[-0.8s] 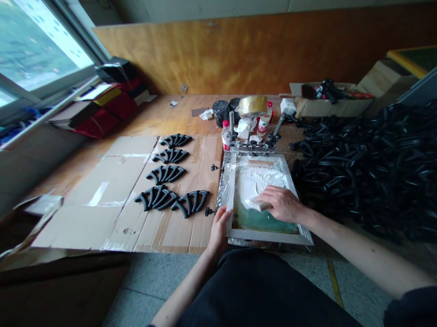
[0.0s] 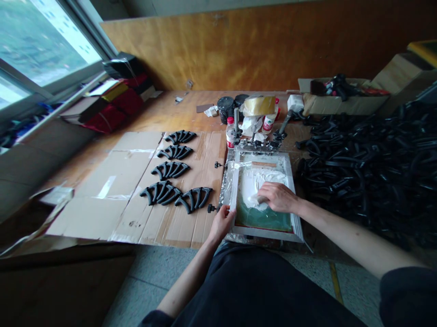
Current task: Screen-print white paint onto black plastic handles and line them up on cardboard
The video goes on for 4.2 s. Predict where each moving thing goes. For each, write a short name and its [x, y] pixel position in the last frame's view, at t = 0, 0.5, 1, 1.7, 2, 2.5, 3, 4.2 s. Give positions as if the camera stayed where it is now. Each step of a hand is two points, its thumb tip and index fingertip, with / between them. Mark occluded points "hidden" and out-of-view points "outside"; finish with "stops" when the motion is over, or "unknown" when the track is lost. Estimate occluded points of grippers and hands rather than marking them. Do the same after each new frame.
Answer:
aluminium screen-printing frame: [264, 193] [264, 195] [292, 144] stops
paint-covered squeegee: [259, 197] [257, 170] [261, 131] stops
black plastic handle: hidden hidden [257, 192] [181, 212] [179, 211] [176, 209] [175, 212] [128, 217]
nested bunch of black plastic handles: [195, 199] [195, 199] [195, 199] [195, 199] [195, 199] [195, 196] [188, 199] [141, 208]
left hand: [235, 211]/[232, 211] [234, 209]/[228, 199] [219, 145]/[233, 140] [188, 208]/[193, 216] unknown
right hand: [263, 199]/[258, 201] [256, 174]/[252, 162] [267, 189]/[272, 189] unknown

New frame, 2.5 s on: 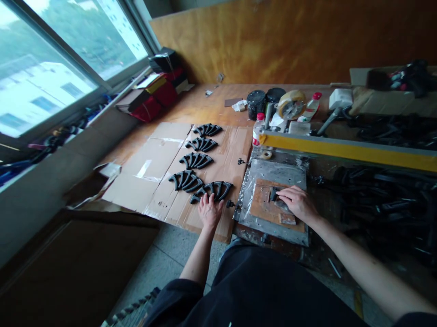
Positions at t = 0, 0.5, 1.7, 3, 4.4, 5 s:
aluminium screen-printing frame: [328, 147] [328, 147] [328, 147] [328, 147] [288, 200] [325, 186]
paint-covered squeegee: [300, 130] [300, 130] [300, 130] [300, 130] [287, 196] [329, 135]
black plastic handle: [198, 198] [197, 200] [160, 198] [163, 200] stops
nested bunch of black plastic handles: [217, 190] [209, 191] [169, 192] [180, 200] stops
left hand: [221, 201]/[213, 195] [223, 202]/[217, 196] [185, 200]/[184, 193] [228, 175]/[234, 175] [255, 199]/[252, 191] [254, 159]/[262, 163]
right hand: [280, 196]/[276, 196] [239, 202]/[237, 204] [197, 194]/[199, 198] [256, 199]/[256, 181] [287, 204]/[281, 205] [350, 153]/[342, 155]

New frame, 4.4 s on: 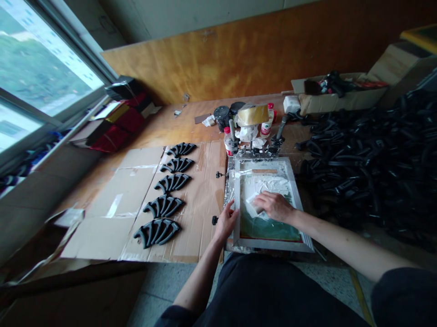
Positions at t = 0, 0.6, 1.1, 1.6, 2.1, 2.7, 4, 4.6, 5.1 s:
aluminium screen-printing frame: [268, 203] [284, 186] [287, 158] [287, 158] [283, 190] [267, 201] [293, 157] stops
paint-covered squeegee: [256, 203] [265, 151] [265, 151] [265, 151] [265, 151] [259, 205] [255, 143] stops
black plastic handle: hidden hidden [243, 209] hidden hidden [215, 203] stops
black plastic handle: hidden hidden hidden hidden hidden hidden [262, 202] [205, 205] [210, 208]
left hand: [238, 210]/[234, 201] [221, 176]/[231, 177] [249, 208]/[258, 217] unknown
right hand: [266, 207]/[261, 210] [303, 151]/[299, 153] [260, 213]/[259, 215] [306, 200]/[297, 192] [276, 195]/[274, 195] [265, 204]/[261, 206] [267, 203]/[270, 203] [328, 217]/[318, 214] [266, 203]/[258, 201]

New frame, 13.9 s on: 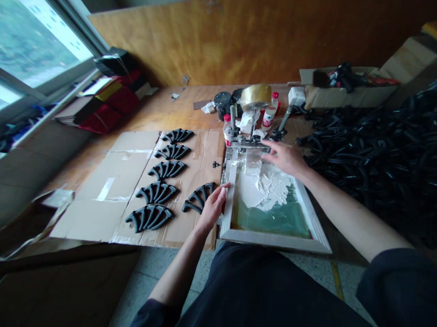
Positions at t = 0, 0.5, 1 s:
aluminium screen-printing frame: [268, 200] [293, 144] [293, 144]
black plastic handle: hidden [257, 193] [188, 216]
left hand: [225, 189]/[231, 187] [223, 163]/[236, 161] [190, 214]/[197, 218]
right hand: [266, 155]/[265, 141] [264, 195]/[266, 196] [206, 203]/[209, 201]

